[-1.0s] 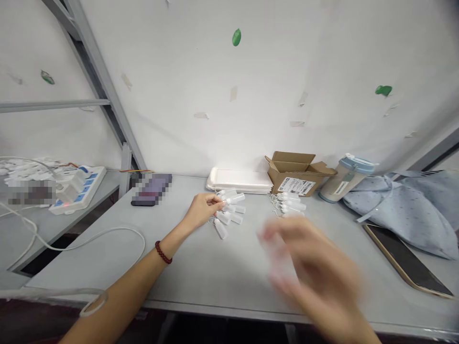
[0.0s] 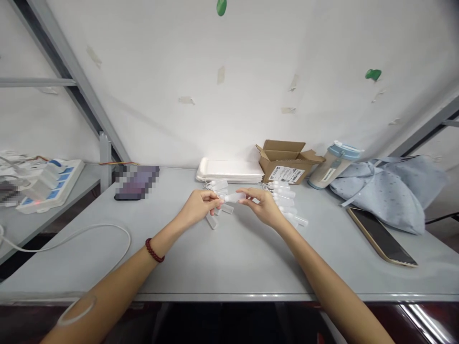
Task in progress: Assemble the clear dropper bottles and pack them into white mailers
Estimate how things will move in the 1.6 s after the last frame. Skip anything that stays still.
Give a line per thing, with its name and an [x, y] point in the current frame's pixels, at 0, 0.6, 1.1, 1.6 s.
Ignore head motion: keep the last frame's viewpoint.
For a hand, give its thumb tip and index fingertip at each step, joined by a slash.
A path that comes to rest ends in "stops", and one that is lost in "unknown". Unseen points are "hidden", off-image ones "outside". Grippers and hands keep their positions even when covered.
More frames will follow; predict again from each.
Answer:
clear dropper bottle with white cap: [234, 198] [278, 186] stops
left hand: [226, 201]/[221, 206] [211, 191]/[209, 186] [212, 194]/[212, 191] [214, 194]/[214, 192]
right hand: [240, 199]/[234, 194] [281, 191]/[275, 191] [286, 200]/[293, 202] [281, 195]/[289, 196]

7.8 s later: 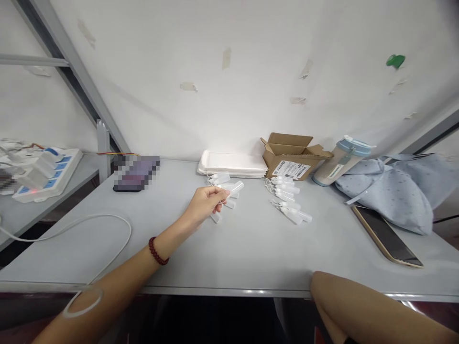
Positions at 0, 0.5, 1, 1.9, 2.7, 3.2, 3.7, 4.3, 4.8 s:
clear dropper bottle with white cap: [234, 189] [234, 189] [233, 184] [245, 186] [240, 192] [240, 192] [240, 192] [239, 194] [238, 198]
left hand: [231, 191]/[226, 200] [231, 191]/[226, 200] [232, 192]/[230, 198] [224, 189]/[226, 187] [227, 190]/[226, 189] [226, 191]/[226, 189] [228, 191]/[226, 190] [229, 194]/[227, 192] [231, 200]/[230, 198]

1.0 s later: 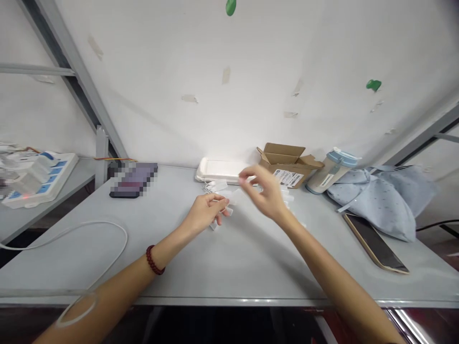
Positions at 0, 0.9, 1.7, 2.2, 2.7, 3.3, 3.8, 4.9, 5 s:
clear dropper bottle with white cap: [231, 192] [242, 194] [238, 200] [238, 200] [237, 200] [237, 202] stops
left hand: [230, 201]/[228, 206] [222, 197]/[223, 195] [225, 198]/[224, 197] [224, 199]/[224, 197] [226, 199]/[224, 198] [227, 202]/[225, 200] [229, 208]/[227, 206] stops
right hand: [238, 190]/[233, 182] [251, 193]/[247, 194] [246, 196]/[243, 201] [245, 195]/[243, 200] [245, 197]/[243, 202] [243, 198]/[242, 204] [241, 202]/[239, 206] stops

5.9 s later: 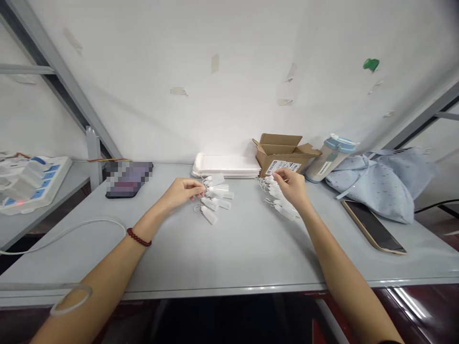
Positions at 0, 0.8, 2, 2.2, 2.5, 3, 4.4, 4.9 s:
clear dropper bottle with white cap: hidden [278, 188] [278, 188] [279, 188] [275, 184] [239, 194] [240, 200] [240, 200]
left hand: [206, 189]/[205, 192] [203, 188]/[203, 194] [209, 191]/[206, 198] [209, 191]/[207, 199] [210, 189]/[208, 197] [224, 199]/[225, 190] [227, 201]/[227, 204] [228, 203]/[227, 206]
right hand: [274, 174]/[273, 177] [286, 186]/[282, 185] [283, 193]/[279, 189] [284, 194]/[280, 190] [269, 185]/[267, 183] [243, 194]/[239, 196] [242, 193]/[242, 204] [240, 195]/[243, 205]

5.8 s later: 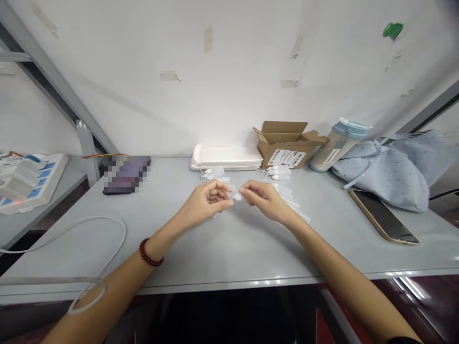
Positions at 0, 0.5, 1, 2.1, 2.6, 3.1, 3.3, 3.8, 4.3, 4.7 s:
clear dropper bottle with white cap: [240, 196] [241, 198] [267, 183] [281, 178] stops
clear dropper bottle with white cap: hidden hidden hidden [282, 191] [282, 191] [276, 186] [270, 180] [241, 193] stops
left hand: [234, 203]/[229, 195] [234, 202]/[231, 203] [213, 181]/[210, 183] [207, 182]/[207, 175] [207, 182]/[208, 173] [202, 178]/[204, 173] [207, 180]/[209, 174] [222, 190]/[226, 181] [224, 191]/[229, 191] [228, 193]/[229, 198]
right hand: [241, 189]/[244, 200] [241, 189]/[245, 201] [257, 179]/[259, 183] [282, 185]/[283, 187] [279, 187]/[281, 189] [272, 186]/[273, 183] [266, 181]/[267, 177] [242, 193]/[240, 192] [243, 186]/[243, 190] [243, 184]/[243, 190]

